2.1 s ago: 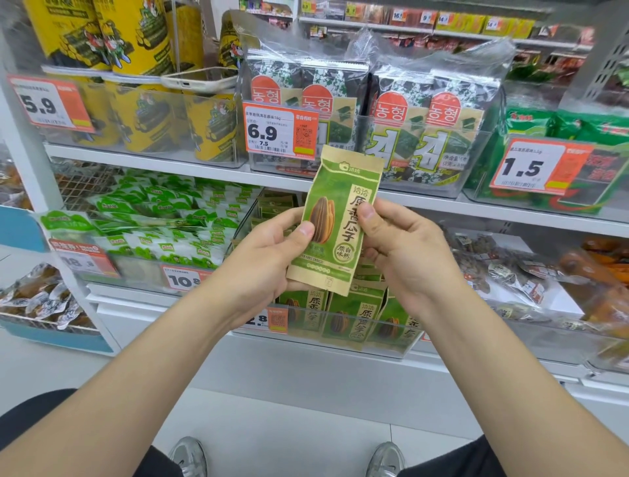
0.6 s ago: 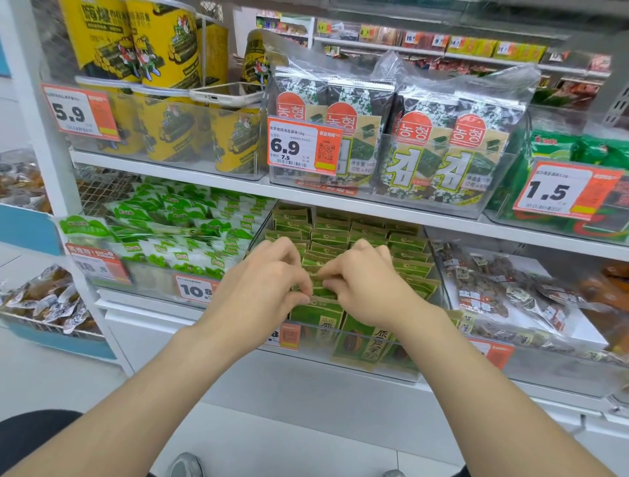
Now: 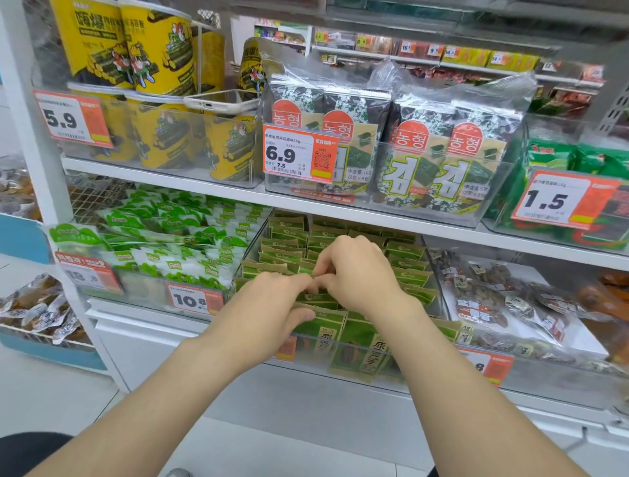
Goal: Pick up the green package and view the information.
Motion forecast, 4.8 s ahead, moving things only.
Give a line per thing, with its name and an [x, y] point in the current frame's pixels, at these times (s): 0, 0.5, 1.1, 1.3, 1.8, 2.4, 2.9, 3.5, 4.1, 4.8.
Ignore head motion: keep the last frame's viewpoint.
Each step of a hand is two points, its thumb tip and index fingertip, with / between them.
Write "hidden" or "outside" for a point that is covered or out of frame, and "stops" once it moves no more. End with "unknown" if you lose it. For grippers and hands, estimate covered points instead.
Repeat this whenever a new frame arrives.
green sunflower seed packet: hidden [347, 236] [361, 258] [364, 264] [367, 269] [338, 246] [351, 220] [345, 237] [328, 256] [374, 308]
left hand: [316, 306]/[320, 284] [322, 315]/[318, 291] [358, 235]/[360, 216] [372, 231]/[365, 228] [378, 216]/[374, 224] [319, 200]/[334, 205] [375, 248]/[340, 230] [345, 241]/[327, 238] [303, 229]/[328, 248] [351, 258]/[357, 259]
right hand: [314, 277]/[314, 277] [378, 208]/[372, 202] [373, 205]/[366, 206] [380, 215]/[360, 220] [380, 220]/[374, 220] [336, 284]/[351, 248] [362, 231]/[367, 262] [361, 273]/[363, 281] [347, 296]/[357, 306] [363, 248]/[394, 234]

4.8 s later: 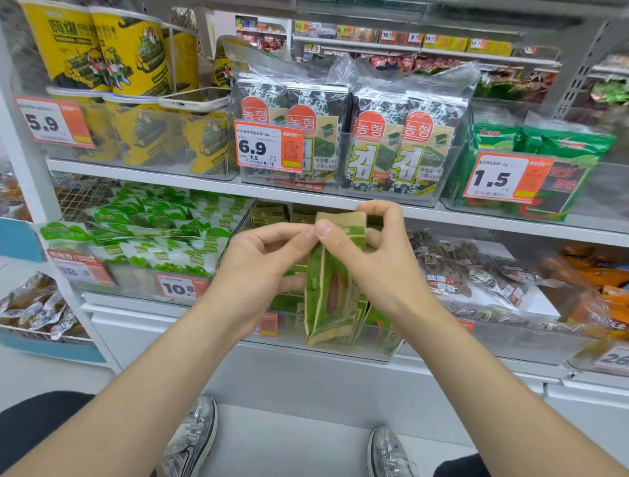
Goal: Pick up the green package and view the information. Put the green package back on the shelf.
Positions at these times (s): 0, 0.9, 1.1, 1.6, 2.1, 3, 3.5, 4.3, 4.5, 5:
green sunflower seed packet: [334, 278] [326, 281] [325, 278] [338, 216] [346, 222] [324, 282] [307, 262] [322, 226] [330, 239] [317, 249]
left hand: [312, 236]/[321, 237] [317, 234]/[325, 238] [314, 231]/[320, 236] [346, 257]/[328, 241] [335, 252]/[330, 235] [324, 243]/[328, 238] [293, 225]/[303, 229] [334, 269]/[318, 226] [329, 286]/[321, 231] [348, 265]/[338, 234]
right hand: [318, 226]/[352, 213] [327, 236]/[327, 245] [327, 238]/[327, 247] [337, 224]/[342, 265] [352, 216]/[348, 252] [345, 228]/[340, 234] [323, 269]/[329, 264] [335, 268]/[340, 263] [336, 260]/[331, 253] [303, 307]/[302, 251]

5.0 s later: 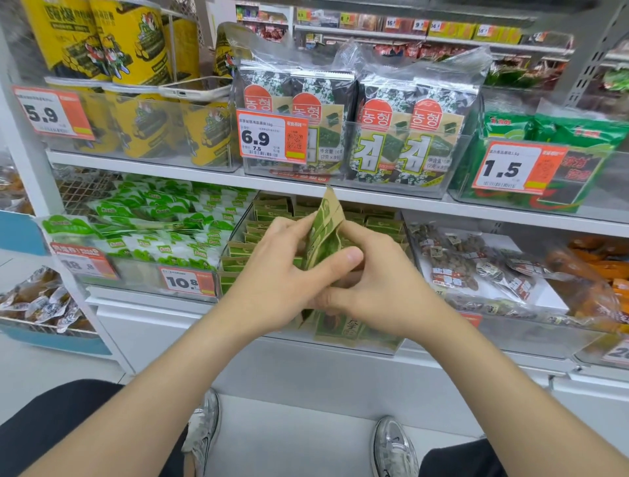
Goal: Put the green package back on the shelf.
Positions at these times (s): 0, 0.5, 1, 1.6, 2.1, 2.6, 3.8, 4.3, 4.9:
green sunflower seed packet: [323, 241] [338, 226] [325, 213] [314, 247] [295, 265] hidden hidden hidden hidden
green sunflower seed packet: hidden hidden hidden hidden hidden hidden [312, 227] [310, 248] [284, 212]
left hand: [355, 257]/[344, 226] [270, 218]/[292, 227] [286, 279]/[284, 279] [290, 285]/[277, 278] [279, 282]/[278, 280] [298, 274]/[297, 257] [300, 210]/[309, 184] [306, 209]/[309, 213] [262, 181]/[289, 198]
right hand: [309, 300]/[307, 243] [356, 211]/[360, 201] [343, 204]/[354, 200] [322, 246]/[324, 235] [301, 246]/[291, 237] [302, 249]/[297, 245] [334, 179]/[329, 175] [321, 202]/[321, 216] [288, 247]/[310, 220]

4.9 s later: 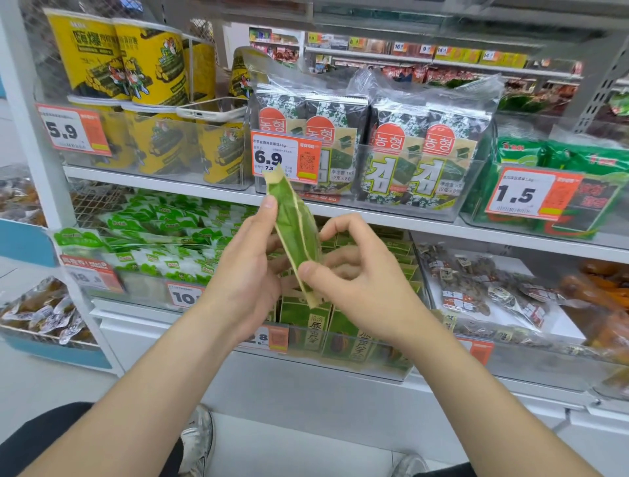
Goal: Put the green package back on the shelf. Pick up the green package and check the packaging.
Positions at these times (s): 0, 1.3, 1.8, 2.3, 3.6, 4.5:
green sunflower seed packet: [296, 234] [307, 256] [324, 292] [327, 291] [341, 252] [347, 236]
left hand: [275, 203]/[301, 218] [290, 228]/[301, 221] [307, 238]/[307, 241] [311, 242]/[317, 246] [319, 267]/[339, 235] [309, 298]/[304, 294]
right hand: [300, 271]/[322, 243] [335, 227]/[323, 241] [342, 220]/[333, 252] [328, 237]/[323, 245] [355, 218]/[383, 214] [361, 205]/[359, 202]

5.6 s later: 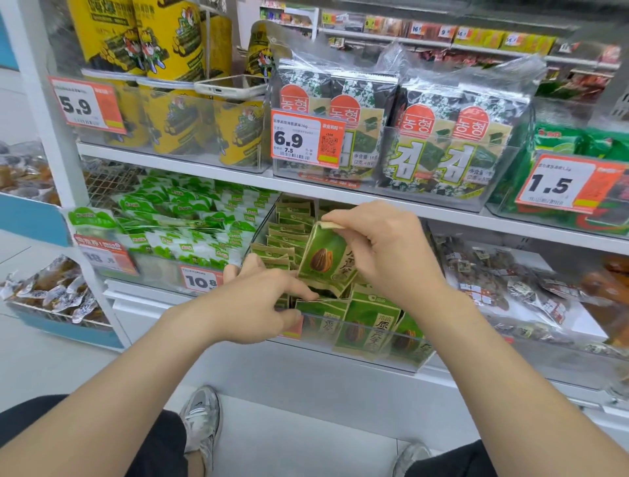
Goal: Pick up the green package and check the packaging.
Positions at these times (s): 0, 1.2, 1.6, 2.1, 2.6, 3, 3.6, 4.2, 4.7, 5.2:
green sunflower seed packet: [330, 258] [326, 283] [328, 243] [323, 252] hidden hidden hidden hidden hidden hidden
green sunflower seed packet: hidden hidden hidden hidden hidden [330, 250] [364, 198] [338, 258] [336, 260] [353, 204]
left hand: [302, 312]/[322, 295] [297, 287]/[304, 292] [299, 263]/[318, 262] [319, 268]/[317, 266] [323, 281]/[317, 273] [318, 298]/[319, 284] [293, 239]/[316, 225] [355, 221]/[346, 213] [342, 214]/[333, 228] [360, 224]/[344, 213]
right hand: [340, 227]/[325, 219] [325, 257]/[325, 258] [354, 241]/[333, 216] [331, 264]/[332, 277] [331, 260]/[321, 274] [343, 244]/[334, 233] [383, 204]/[415, 159] [363, 212]/[350, 207] [350, 217]/[348, 219] [346, 223]/[360, 233]

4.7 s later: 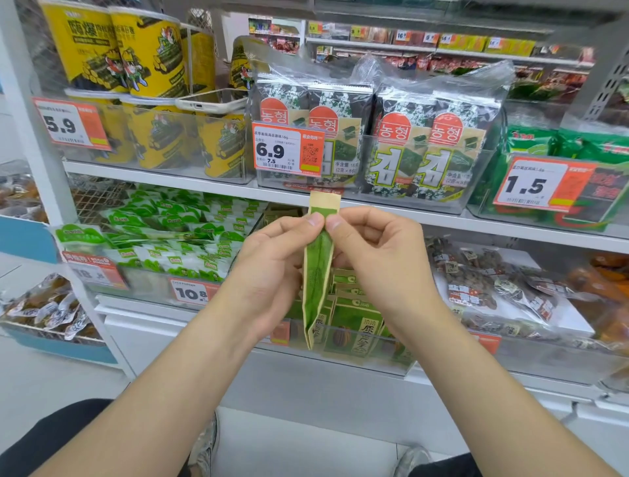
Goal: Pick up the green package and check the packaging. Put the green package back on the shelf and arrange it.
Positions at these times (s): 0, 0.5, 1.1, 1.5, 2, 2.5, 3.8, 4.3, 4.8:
green sunflower seed packet: [317, 268] [332, 212] [328, 217] [322, 217] [320, 232] [295, 235] [341, 275] [307, 271] [330, 199]
left hand: [321, 223]/[314, 237] [338, 232]/[324, 221] [321, 249]/[316, 214] [315, 249]/[310, 215] [303, 238]/[309, 234] [282, 219]/[296, 220] [318, 236]/[324, 234] [298, 224]/[296, 237] [338, 254]/[313, 232]
right hand: [330, 225]/[328, 227] [326, 232]/[341, 240] [338, 223]/[343, 245] [334, 257]/[339, 256] [324, 279]/[336, 274] [320, 286]/[328, 276] [338, 218]/[323, 237] [300, 267]/[315, 253] [331, 221]/[330, 253]

